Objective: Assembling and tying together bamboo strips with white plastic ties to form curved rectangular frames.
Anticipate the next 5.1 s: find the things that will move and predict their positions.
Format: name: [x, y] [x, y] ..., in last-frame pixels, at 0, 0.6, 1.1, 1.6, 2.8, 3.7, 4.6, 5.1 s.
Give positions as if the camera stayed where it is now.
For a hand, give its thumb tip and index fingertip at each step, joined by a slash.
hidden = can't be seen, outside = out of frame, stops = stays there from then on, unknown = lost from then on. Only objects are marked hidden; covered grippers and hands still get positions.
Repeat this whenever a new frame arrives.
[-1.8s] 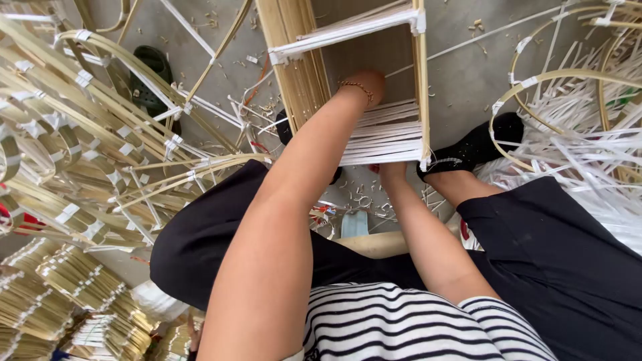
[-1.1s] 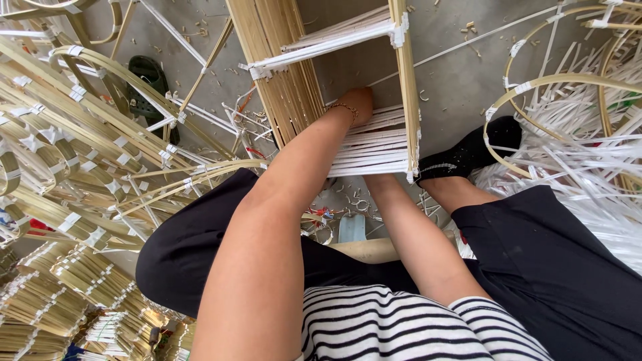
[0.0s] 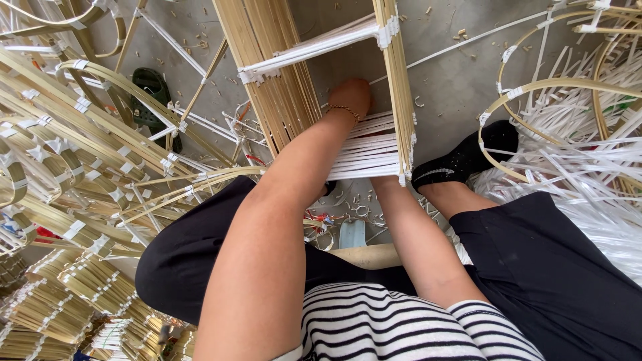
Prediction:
white plastic tie: hidden hidden [378, 134] [348, 159] [374, 132] [378, 135] [393, 140] [384, 134]
left hand: [365, 98]/[363, 95] [359, 73]/[360, 77] [358, 78]/[352, 81] [374, 74]/[367, 80] [410, 55]/[412, 97] [415, 66]/[408, 68] [421, 66]/[423, 70] [410, 91]/[414, 83]
right hand: [391, 157]/[386, 149] [382, 126]/[379, 117] [390, 156]/[400, 157] [379, 156]/[372, 163] [399, 121]/[398, 116] [400, 161]/[399, 159] [408, 142]/[405, 158] [431, 111]/[424, 120]

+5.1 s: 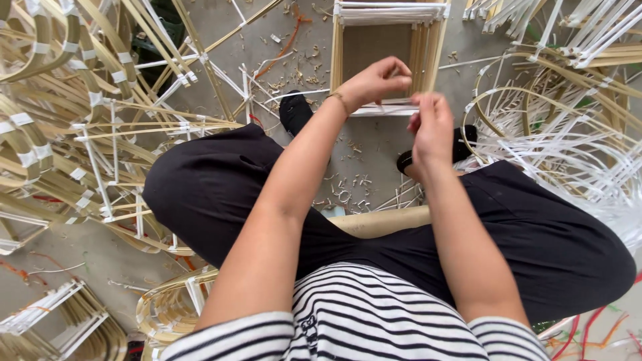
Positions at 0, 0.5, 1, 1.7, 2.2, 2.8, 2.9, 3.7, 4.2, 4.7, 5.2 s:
white plastic tie: [401, 100] [403, 95] [415, 114] [401, 131] [404, 133] [404, 153] stops
white plastic tie: hidden hidden hidden hidden hidden hidden hidden hidden hidden [521, 41] [539, 166]
left hand: [408, 80]/[407, 78] [396, 85]/[403, 75] [413, 109]/[423, 98] [406, 122]/[402, 119] [406, 119]/[407, 119] [386, 98]/[396, 66] [368, 83]/[371, 66] [244, 62]/[237, 55] [283, 65]/[279, 61] [265, 61]/[269, 60] [540, 172]/[527, 159]
right hand: [427, 95]/[419, 102] [389, 100]/[383, 99] [410, 109]/[409, 112] [408, 126]/[409, 120] [412, 122]/[416, 117] [537, 136]/[545, 105] outside [527, 146]/[526, 144] [500, 108]/[504, 107] [562, 76]/[546, 77] [539, 179]/[534, 171]

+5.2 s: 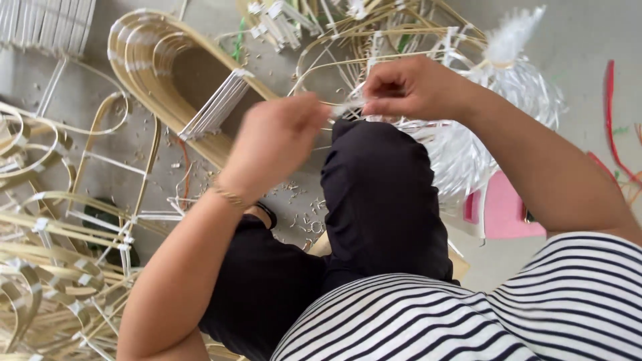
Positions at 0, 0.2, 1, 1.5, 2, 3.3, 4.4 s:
stack of arched bamboo frames: [211, 105] [211, 105] [211, 105] [296, 65] [328, 128] [296, 138] [204, 171]
white plastic tie: [346, 106] [313, 85] [284, 226] hidden hidden [236, 125] [198, 126]
left hand: [326, 116]/[319, 112] [164, 54]/[189, 85] [184, 79]/[183, 79] [214, 123]/[221, 130] [236, 119]/[241, 118] [240, 128]/[244, 128] [173, 112]/[175, 112]
right hand: [368, 112]/[368, 106] [447, 93]/[452, 91] [252, 108]/[258, 111] [308, 125]/[310, 124] [352, 171]/[351, 170] [265, 147]/[270, 141] [171, 114]/[170, 107]

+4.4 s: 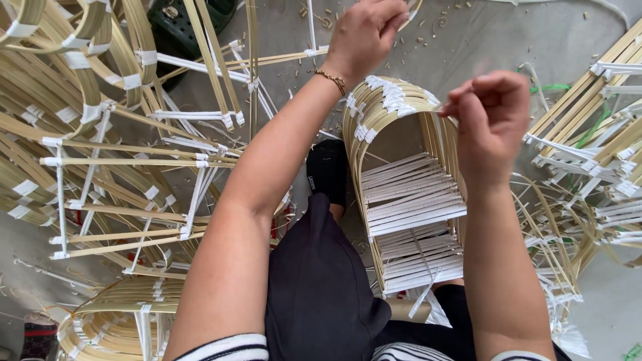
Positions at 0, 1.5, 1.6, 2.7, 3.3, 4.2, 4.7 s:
white plastic tie: [426, 100] [410, 98] [409, 101] [417, 87] [436, 90] [415, 90] [410, 97]
left hand: [403, 12]/[401, 12] [413, 109]/[418, 86] [413, 109]/[413, 91] [419, 53]/[417, 64] [420, 86]/[421, 86] [397, 94]/[417, 79] [413, 98]/[419, 90]
right hand: [472, 100]/[474, 84] [429, 102]/[418, 92] [421, 115]/[413, 103] [440, 99]/[424, 112] [438, 95]/[434, 92] [416, 99]/[409, 95] [424, 108]/[421, 98]

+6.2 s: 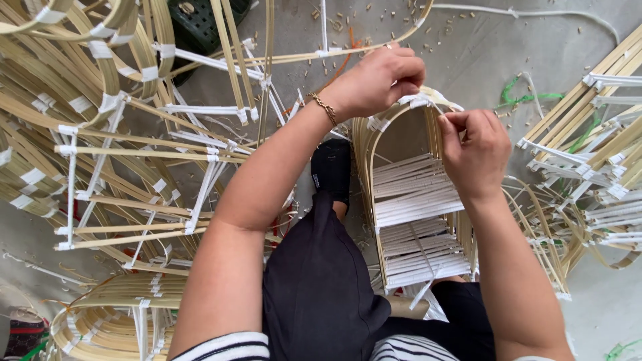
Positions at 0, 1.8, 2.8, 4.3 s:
arched bamboo frame with white crossbars: hidden hidden outside [575, 201]
left hand: [418, 91]/[415, 84] [385, 107]/[384, 91] [541, 200]/outside [495, 234]/[478, 226]

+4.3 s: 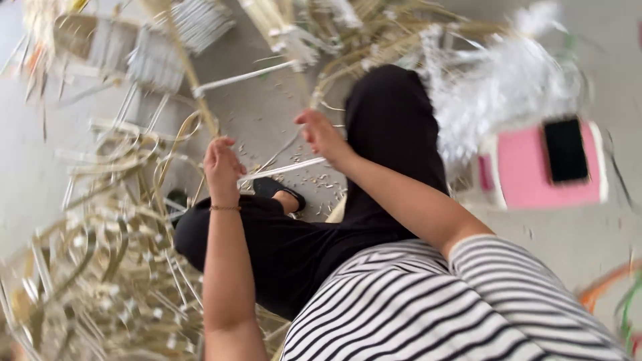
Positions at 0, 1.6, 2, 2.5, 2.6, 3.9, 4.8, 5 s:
arched bamboo frame with white crossbars: [246, 76] [258, 127] stops
arched bamboo frame with white crossbars: hidden [58, 230] [211, 131] [245, 120] [247, 121] [241, 128] stops
arched bamboo frame with white crossbars: hidden hidden hidden hidden hidden [187, 237] [190, 129] [240, 104]
left hand: [213, 139]/[229, 142] [136, 233]/[131, 229] unknown
right hand: [308, 112]/[296, 124] [244, 154]/[225, 116] [247, 111]/[254, 107] [299, 114]/[296, 100] [302, 116]/[299, 102] [304, 124]/[301, 101] [235, 117]/[237, 107] [275, 108]/[277, 93]

